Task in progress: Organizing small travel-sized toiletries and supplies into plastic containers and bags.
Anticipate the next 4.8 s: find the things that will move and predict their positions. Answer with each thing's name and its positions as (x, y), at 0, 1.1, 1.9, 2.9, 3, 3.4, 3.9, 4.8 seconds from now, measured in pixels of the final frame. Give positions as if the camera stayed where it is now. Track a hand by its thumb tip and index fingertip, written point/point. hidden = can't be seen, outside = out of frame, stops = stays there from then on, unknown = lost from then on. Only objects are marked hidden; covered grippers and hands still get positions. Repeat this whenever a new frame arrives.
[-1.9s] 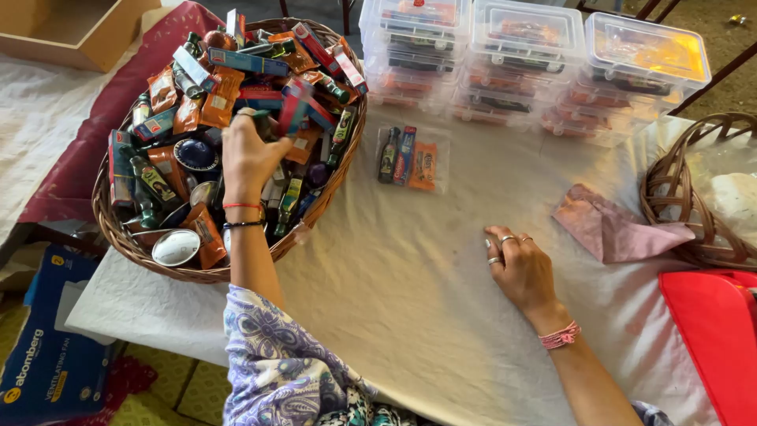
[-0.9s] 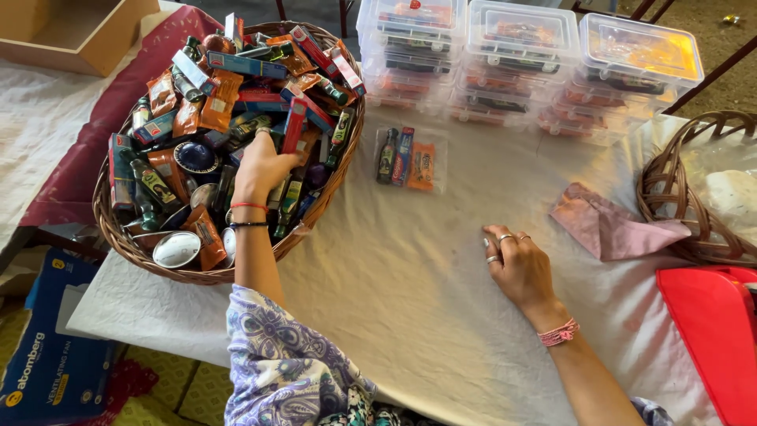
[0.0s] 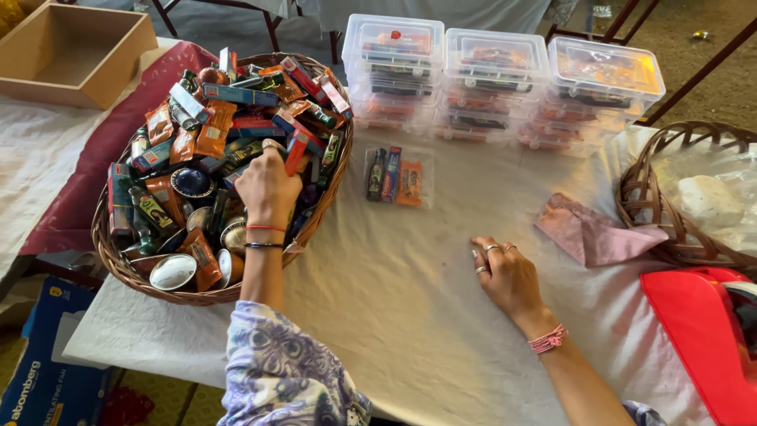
blue and red toothpaste box: (296, 151) (402, 223) (378, 214) (450, 254) (445, 254) (442, 277) (462, 265) (443, 263)
orange sachet: hidden (396, 247) hidden (352, 221) stops
pink cloth: (591, 234) (591, 234) (591, 234) (535, 217) (486, 233) (464, 247) (475, 239) (462, 239)
left hand: (285, 173)/(274, 160) (402, 243)/(384, 216) (385, 230)/(361, 215) (447, 258)/(455, 254) (437, 246)/(454, 254) (423, 242)/(458, 271) (461, 281)/(465, 256) (435, 248)/(452, 274)
right hand: (477, 253)/(474, 242) (479, 257)/(478, 245) (479, 256)/(477, 245) (546, 229)/(546, 218) (484, 267)/(483, 243) (477, 254)/(476, 233) (487, 248)/(490, 242) (477, 262)/(462, 245)

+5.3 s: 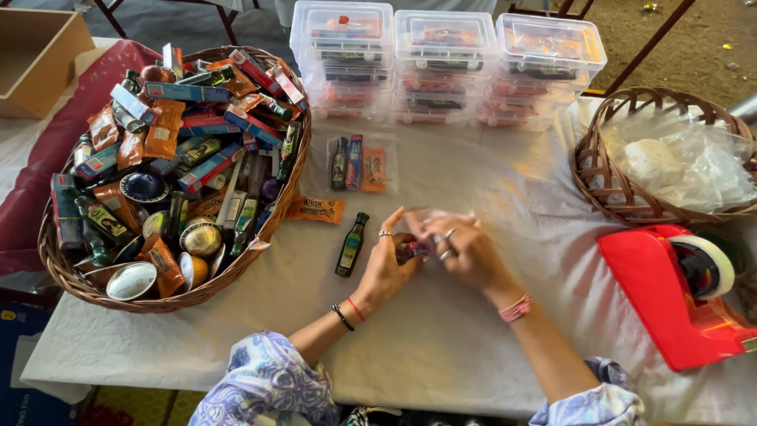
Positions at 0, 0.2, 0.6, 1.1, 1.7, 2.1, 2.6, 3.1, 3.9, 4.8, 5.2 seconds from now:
blue and red toothpaste box: (413, 250) (419, 243) (410, 239) (430, 232) (436, 228) (411, 239) (420, 225) (427, 230) (403, 237) (419, 231) (412, 230)
pink cloth: (431, 221) (439, 216) (431, 222) (426, 229) (418, 222) (421, 207) (447, 198) (443, 206) (414, 213) (445, 213) (417, 216)
left hand: (418, 244)/(399, 213) (422, 256)/(402, 210) (419, 243)/(417, 226) (411, 238)/(403, 213) (413, 245)/(402, 230) (415, 246)/(399, 223) (409, 241)/(397, 219) (415, 244)/(410, 227) (412, 241)/(401, 229) (415, 242)/(409, 222) (416, 243)/(404, 221)
right hand: (439, 238)/(428, 233) (451, 233)/(443, 222) (444, 235)/(439, 218) (429, 254)/(413, 236) (427, 254)/(416, 238) (442, 249)/(430, 226) (466, 224)/(463, 201) (471, 221)/(461, 204) (448, 239)/(432, 228) (457, 237)/(451, 212) (435, 245)/(425, 224)

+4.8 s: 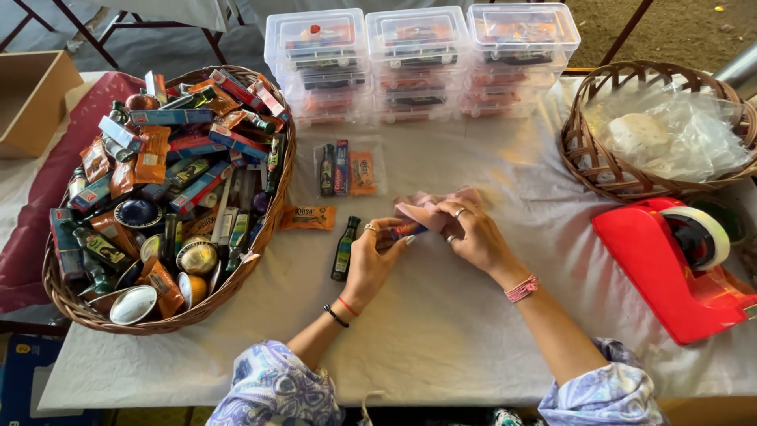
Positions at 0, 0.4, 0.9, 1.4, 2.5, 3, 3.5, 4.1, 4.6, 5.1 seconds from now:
blue and red toothpaste box: (408, 230) (400, 230) (389, 230) (402, 231) (408, 247) (430, 233) (404, 227) (503, 169) (508, 173) (508, 173)
small dark green bottle: (345, 248) (345, 248) (345, 248) (345, 248) (345, 248) (345, 248) (345, 248) (375, 249) (398, 249) (385, 233)
pink cloth: (431, 209) (401, 215) (410, 212) (420, 219) (417, 207) (449, 242) (424, 252) (529, 187) (475, 186) (403, 229)
left hand: (405, 241)/(397, 222) (406, 242)/(392, 221) (404, 238)/(398, 218) (405, 239)/(388, 214) (416, 252)/(414, 236) (419, 244)/(417, 251) (388, 229)/(413, 254) (375, 237)/(362, 217) (393, 229)/(387, 207) (390, 233)/(385, 224)
right hand: (446, 232)/(438, 207) (424, 243)/(411, 223) (430, 229)/(422, 214) (437, 220)/(428, 209) (424, 236)/(415, 212) (458, 219)/(449, 217) (409, 275)/(409, 256) (528, 191)/(534, 177) (482, 207)/(475, 201) (410, 263)/(407, 221)

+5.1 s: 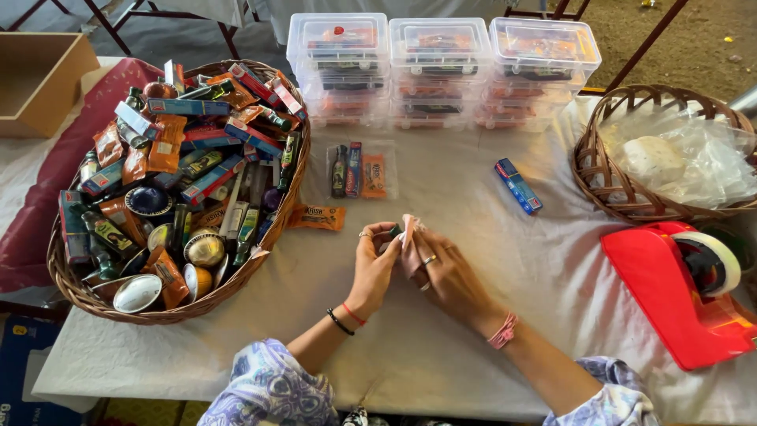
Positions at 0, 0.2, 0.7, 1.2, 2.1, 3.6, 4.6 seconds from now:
small dark green bottle: (394, 237) (396, 238) (398, 236) (400, 224) (449, 256) (437, 245) (433, 257)
pink cloth: (412, 234) (410, 241) (418, 264) (419, 276) (456, 238) (452, 256) (454, 240)
left hand: (397, 238)/(393, 228) (397, 236)/(393, 229) (377, 217)/(381, 204) (397, 231)/(419, 227) (445, 277)/(431, 258) (430, 276)/(424, 261) (435, 272)/(424, 258)
right hand: (416, 269)/(416, 227) (423, 269)/(419, 233) (420, 261)/(408, 254) (419, 275)/(415, 274) (483, 221)/(452, 230) (465, 229)/(453, 240) (460, 230)/(457, 236)

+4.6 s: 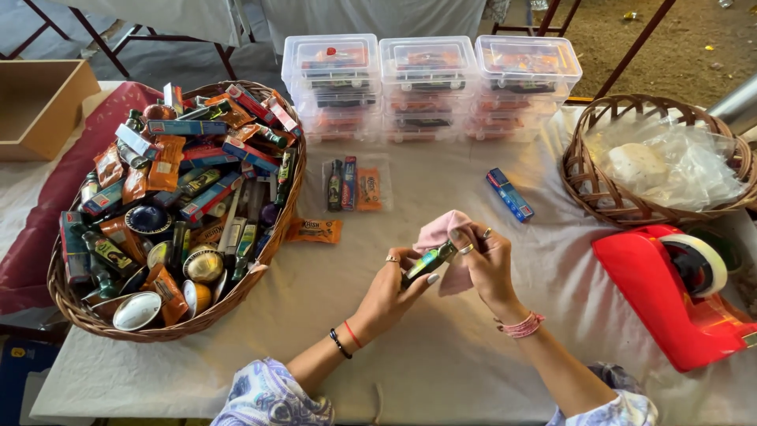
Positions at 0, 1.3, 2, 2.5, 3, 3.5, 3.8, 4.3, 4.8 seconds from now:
small dark green bottle: (429, 262) (384, 242) (413, 260) (418, 264) (397, 244) (395, 246) (394, 246) (421, 248) (487, 197)
pink cloth: (450, 245) (383, 259) (397, 235) (424, 256) (405, 261) (413, 261) (414, 267) (439, 262) (494, 202)
left hand: (432, 277)/(420, 263) (388, 260)/(397, 249) (403, 264)/(413, 273) (435, 304)/(413, 236) (416, 281)/(379, 211) (410, 280)/(381, 211) (411, 288)/(387, 212) (426, 288)/(413, 217) (331, 230)/(322, 207)
right hand: (456, 235)/(452, 241) (393, 301)/(387, 263) (424, 268)/(404, 261) (431, 248)/(410, 263) (416, 244)/(392, 262) (413, 270)/(415, 284) (412, 274)/(408, 284) (433, 268)/(420, 258) (503, 215)/(504, 207)

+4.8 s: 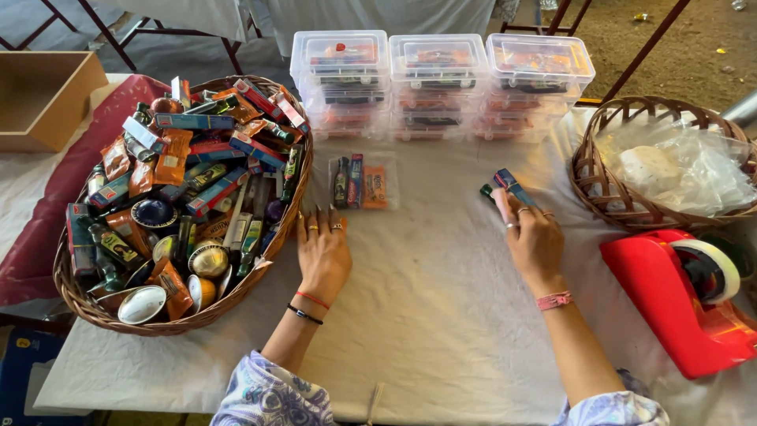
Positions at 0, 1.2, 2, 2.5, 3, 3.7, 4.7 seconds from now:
small dark green bottle: (497, 201) (518, 205) stops
orange sachet: (324, 224) (395, 235) (431, 284) (402, 251) (386, 251) (381, 243) (391, 238)
pink cloth: (505, 207) (399, 262) (431, 251) (462, 243) (457, 249) (451, 245) (459, 240)
left hand: (339, 231)/(331, 208) (348, 224)/(401, 222) (433, 282)/(420, 250) (395, 250)/(399, 230) (369, 228)/(411, 232) (369, 225)/(405, 227) (385, 235)/(400, 224)
right hand: (513, 220)/(515, 212) (414, 302)/(397, 284) (438, 256)/(429, 244) (481, 218)/(470, 223) (477, 226)/(465, 225) (470, 225)/(461, 221) (482, 224)/(480, 215)

